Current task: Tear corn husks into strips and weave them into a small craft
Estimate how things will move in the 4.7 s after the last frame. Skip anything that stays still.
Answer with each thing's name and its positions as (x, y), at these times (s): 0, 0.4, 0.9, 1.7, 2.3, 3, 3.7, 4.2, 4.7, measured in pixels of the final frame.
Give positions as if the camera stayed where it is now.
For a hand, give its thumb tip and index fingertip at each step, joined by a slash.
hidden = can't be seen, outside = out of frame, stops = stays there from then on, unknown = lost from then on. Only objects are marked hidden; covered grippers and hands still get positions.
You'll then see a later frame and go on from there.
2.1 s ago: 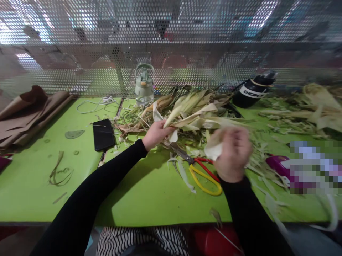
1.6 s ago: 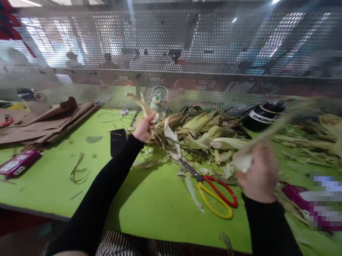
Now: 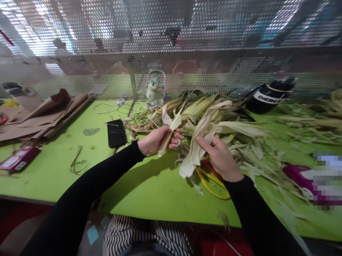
narrow pale corn husk strip: (171, 129) (175, 142) (172, 143) (163, 141) (169, 142) (165, 142) (166, 147) (172, 144) (160, 138)
broad cream corn husk: (200, 140) (182, 153) (177, 151) (179, 141) (170, 148) (176, 142) (170, 148) (173, 149) (181, 141)
left hand: (172, 131)/(179, 131) (183, 152)/(177, 153) (179, 149)/(176, 149) (167, 142)/(173, 138) (169, 144)/(171, 141) (161, 131)/(173, 140) (169, 140)/(173, 148) (176, 148)/(178, 149) (160, 136)/(166, 136)
right hand: (195, 137)/(198, 146) (177, 147)/(180, 150) (175, 147)/(182, 138) (168, 153)/(170, 150) (171, 153)/(172, 155) (176, 149)/(175, 150) (166, 153)/(171, 160) (169, 151)/(174, 158) unknown

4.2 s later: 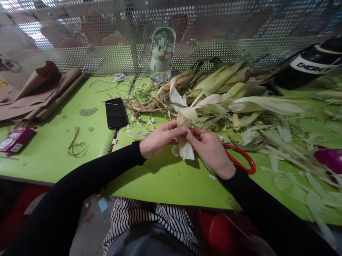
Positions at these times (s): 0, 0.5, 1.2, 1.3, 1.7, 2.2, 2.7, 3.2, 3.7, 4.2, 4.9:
narrow pale corn husk strip: (183, 124) (169, 118) (169, 115) (174, 116) (166, 129) (182, 117) (182, 117) (183, 116) (182, 116) (184, 118) (184, 122)
broad cream corn husk: (188, 128) (199, 118) (212, 106) (212, 106) (212, 106) (212, 106) hidden hidden hidden hidden hidden
left hand: (188, 129)/(191, 130) (169, 116)/(175, 115) (169, 110)/(174, 110) (174, 113)/(179, 112) (168, 103)/(176, 106) (185, 124)/(178, 124) (181, 125)/(179, 124) (178, 128)/(186, 124) (176, 132)/(187, 128) (176, 130)/(186, 127) (181, 130)/(182, 133)

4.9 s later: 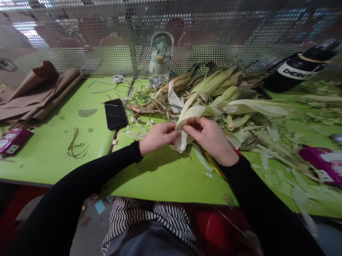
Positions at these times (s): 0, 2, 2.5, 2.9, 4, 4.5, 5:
narrow pale corn husk strip: (183, 122) (169, 121) (174, 126) (170, 117) (166, 119) (161, 126) (155, 135)
left hand: (179, 131)/(180, 134) (171, 121)/(167, 122) (173, 129)/(173, 131) (169, 111)/(169, 117) (169, 114)/(175, 120) (163, 105)/(169, 112) (162, 101)/(161, 114)

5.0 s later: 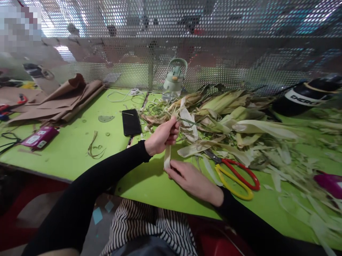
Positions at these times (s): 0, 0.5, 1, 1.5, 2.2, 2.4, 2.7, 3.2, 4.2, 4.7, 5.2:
narrow pale corn husk strip: (168, 146) (168, 148) (153, 140) (148, 134) (152, 143) (151, 142) (150, 143) (150, 147) (156, 148) (158, 150) (152, 149)
thin green wire stem: (191, 122) (191, 122) (185, 126) (169, 111) (181, 113) (175, 122) (169, 124) (175, 129) (177, 138) (178, 139) (178, 129)
left hand: (177, 116)/(176, 127) (175, 119)/(172, 126) (160, 117)/(155, 117) (155, 113)/(155, 114) (168, 121)/(166, 127) (168, 118)/(164, 123) (166, 121)/(166, 127) (173, 133)/(172, 144) (176, 137)/(175, 149) (181, 145)/(176, 151) (179, 133)/(177, 141)
right hand: (165, 167)/(172, 176) (164, 169)/(170, 179) (181, 129)/(181, 131) (177, 109)/(179, 111) (192, 105)/(194, 109) (174, 131)/(178, 123) (166, 128)/(170, 135) (177, 128)/(179, 133) (179, 139)/(182, 145) (178, 139)/(183, 146) (179, 124)/(182, 131)

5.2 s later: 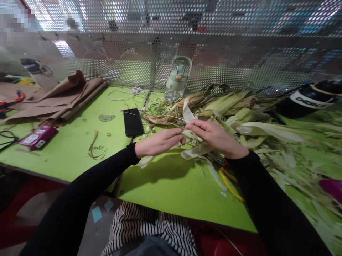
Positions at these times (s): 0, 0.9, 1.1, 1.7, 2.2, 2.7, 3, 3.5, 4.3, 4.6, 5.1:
narrow pale corn husk strip: (155, 151) (183, 138) (178, 131) (160, 149) (159, 150) (158, 153) (163, 150) (166, 150) (164, 147) (162, 147) (167, 148)
thin green wire stem: (184, 132) (185, 130) (180, 128) (177, 126) (176, 126) (184, 129) (178, 127) stops
left hand: (184, 136)/(182, 144) (182, 137)/(180, 143) (177, 126)/(173, 134) (174, 124)/(177, 125) (173, 122)/(171, 129) (185, 129)/(183, 140) (179, 122)/(176, 132) (175, 119)/(169, 128) (181, 119)/(175, 127) (179, 118)/(173, 126) (180, 121)/(175, 127)
right hand: (184, 127)/(187, 133) (184, 128)/(186, 135) (179, 132)/(181, 139) (180, 127)/(178, 133) (178, 130)/(177, 134) (186, 126)/(187, 124) (173, 133)/(176, 131) (177, 130)/(177, 134) (181, 133)/(178, 135) (181, 133)/(180, 134) (185, 128)/(188, 131)

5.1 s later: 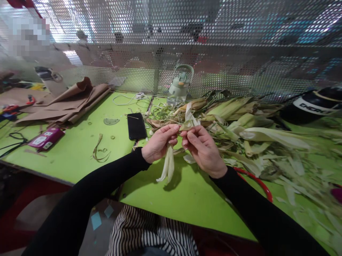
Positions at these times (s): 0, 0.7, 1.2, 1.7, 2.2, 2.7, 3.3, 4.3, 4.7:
narrow pale corn husk strip: (170, 152) (163, 151) (165, 155) (165, 149) (163, 152) (163, 151) (170, 150) (160, 152) (161, 151)
thin green wire stem: (181, 131) (186, 133) (191, 140) (187, 136) (182, 138) (181, 139) (183, 139) (182, 137) (182, 140)
left hand: (182, 125)/(177, 131) (188, 137)/(180, 137) (190, 143)/(183, 143) (185, 133)/(177, 133) (185, 141)/(176, 135) (184, 145)/(179, 136) (184, 142)/(183, 137) (183, 138)/(181, 137) (187, 141)/(181, 138)
right hand: (188, 132)/(191, 135) (190, 133)/(186, 131) (195, 127)/(194, 134) (185, 137)/(184, 141) (186, 141)/(183, 142) (182, 134)/(183, 139) (181, 137)/(186, 143) (182, 137)/(183, 139) (181, 138)/(184, 141)

